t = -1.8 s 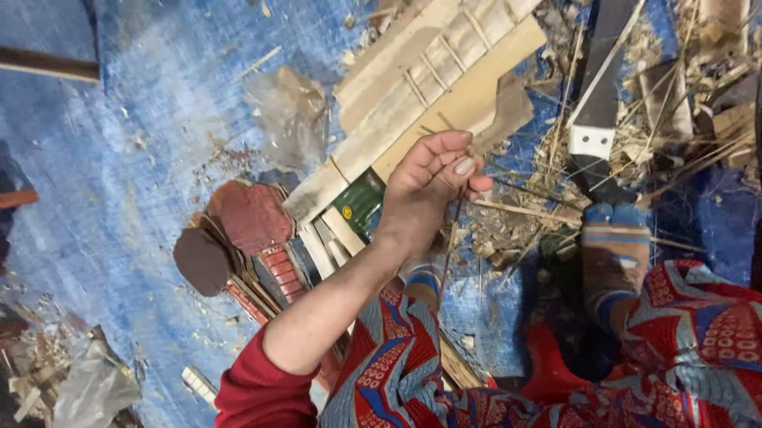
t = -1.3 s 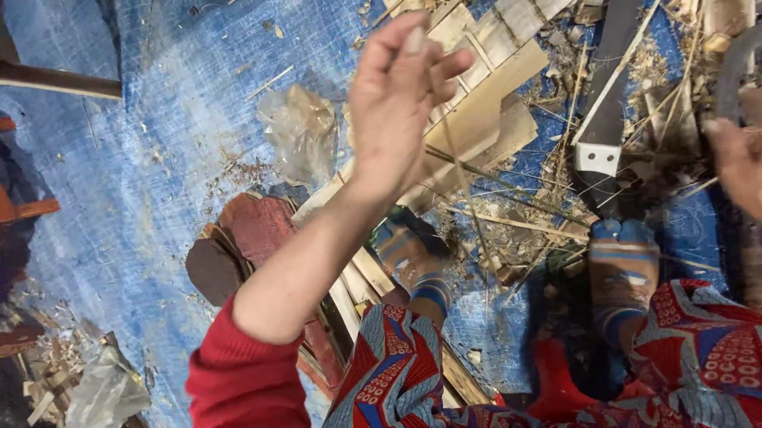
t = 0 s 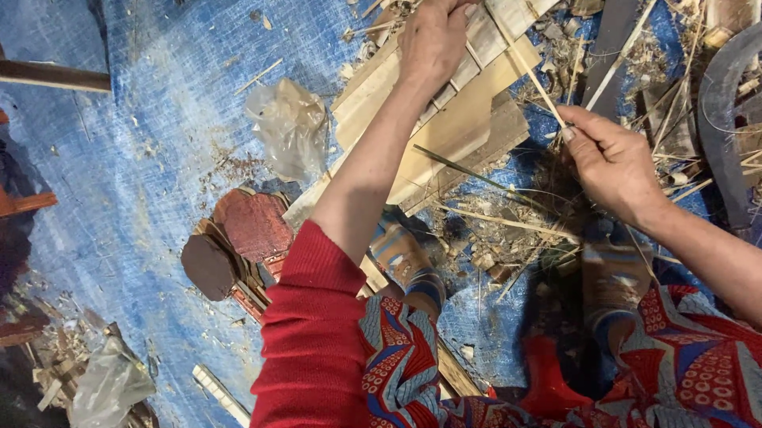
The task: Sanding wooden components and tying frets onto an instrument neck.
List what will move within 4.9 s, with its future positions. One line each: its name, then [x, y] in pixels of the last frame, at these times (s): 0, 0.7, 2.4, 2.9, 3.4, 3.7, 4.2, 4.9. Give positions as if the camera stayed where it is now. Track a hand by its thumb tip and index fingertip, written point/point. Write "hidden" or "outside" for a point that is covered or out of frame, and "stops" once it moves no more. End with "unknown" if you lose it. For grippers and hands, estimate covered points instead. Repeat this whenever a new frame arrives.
long thin bamboo strip: [552, 109] [551, 110] [559, 141] [510, 72] [645, 149] [637, 153] [648, 90] [501, 80]
curved dark sickle knife: [717, 125] [717, 125] [717, 125] [717, 125] [717, 125] [717, 125] [717, 125] [587, 124]
left hand: [460, 9]/outside outside/[467, 14] [473, 6]/[459, 16] [491, 35]/[514, 4] [494, 133]/[493, 139] [481, 153]/[481, 151] [457, 158]/[465, 164] [441, 151]/[445, 153]
right hand: [571, 136]/[560, 111] [567, 131]/[555, 109] [504, 56]/[513, 66] [526, 91]/[513, 80] [515, 137]/[511, 141] [511, 147]/[503, 153] [633, 151]/[622, 154] unknown

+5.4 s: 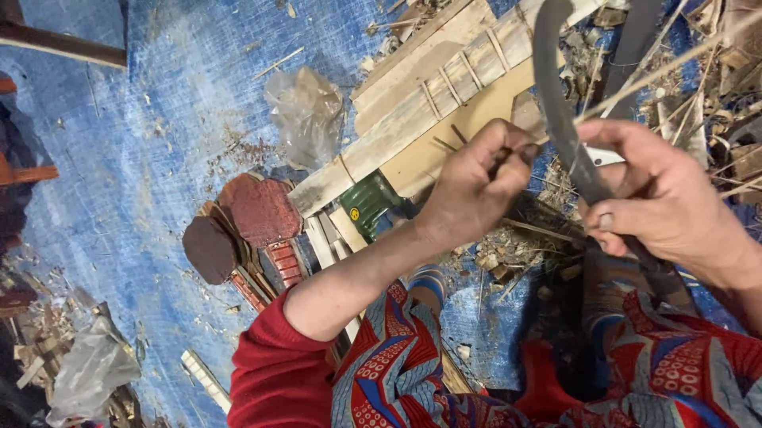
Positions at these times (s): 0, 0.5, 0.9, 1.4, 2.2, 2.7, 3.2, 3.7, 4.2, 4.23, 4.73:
long thin bamboo strip: [649, 78] [660, 108] [659, 110] [663, 118] [659, 135] [658, 144] [660, 150] [666, 166] [670, 176] [670, 170] [506, 73]
curved dark sickle knife: [562, 125] [537, 144] [535, 145] [532, 149] [522, 156] [520, 157] [520, 161] [520, 161] [519, 162] [519, 162] [653, 75]
left hand: [515, 165]/[523, 165] [525, 171]/[558, 142] [525, 171]/[548, 156] [521, 171]/[550, 147] [517, 180]/[546, 161] [520, 187]/[552, 171] [525, 197]/[543, 199] [535, 211]/[560, 192] [534, 222]/[546, 223] [533, 216]/[538, 224] [473, 140]/[485, 136]
right hand: [590, 217]/[569, 142] [580, 238]/[565, 136] [579, 239]/[563, 136] [576, 234]/[553, 145] [572, 241]/[555, 165] [569, 244]/[553, 173] [571, 244]/[560, 187] [575, 256]/[561, 187] [581, 256]/[584, 205] [579, 252]/[578, 203] [641, 158]/[694, 81]

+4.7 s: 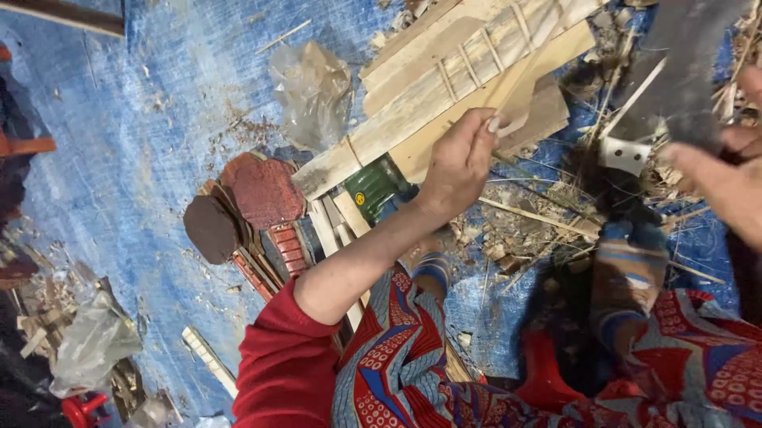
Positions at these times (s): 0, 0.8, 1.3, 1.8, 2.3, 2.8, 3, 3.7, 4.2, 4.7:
long thin bamboo strip: [532, 57] [697, 112] [699, 133] [701, 128] [566, 48] [598, 61] [594, 57] [709, 111] [704, 135] [700, 135]
curved dark sickle knife: [688, 65] [729, 107] [729, 107] [729, 107] [722, 75] [733, 93] [714, 101] [563, 160] stops
left hand: [492, 129]/[504, 125] [510, 166]/[526, 151] [517, 162]/[523, 148] [503, 155]/[521, 149] [492, 137]/[511, 130] [501, 158]/[520, 140] [507, 153]/[533, 138] [562, 173]/[570, 186] [556, 188]/[592, 163] [555, 190]/[561, 192]
right hand: [665, 153]/[731, 74] [563, 146]/[550, 134] [595, 140]/[559, 145] [568, 138]/[550, 135] [694, 132]/[732, 110] [698, 151]/[700, 135] [691, 174]/[667, 167] [596, 273]/[599, 143] [593, 275]/[586, 156] [593, 275]/[586, 155]

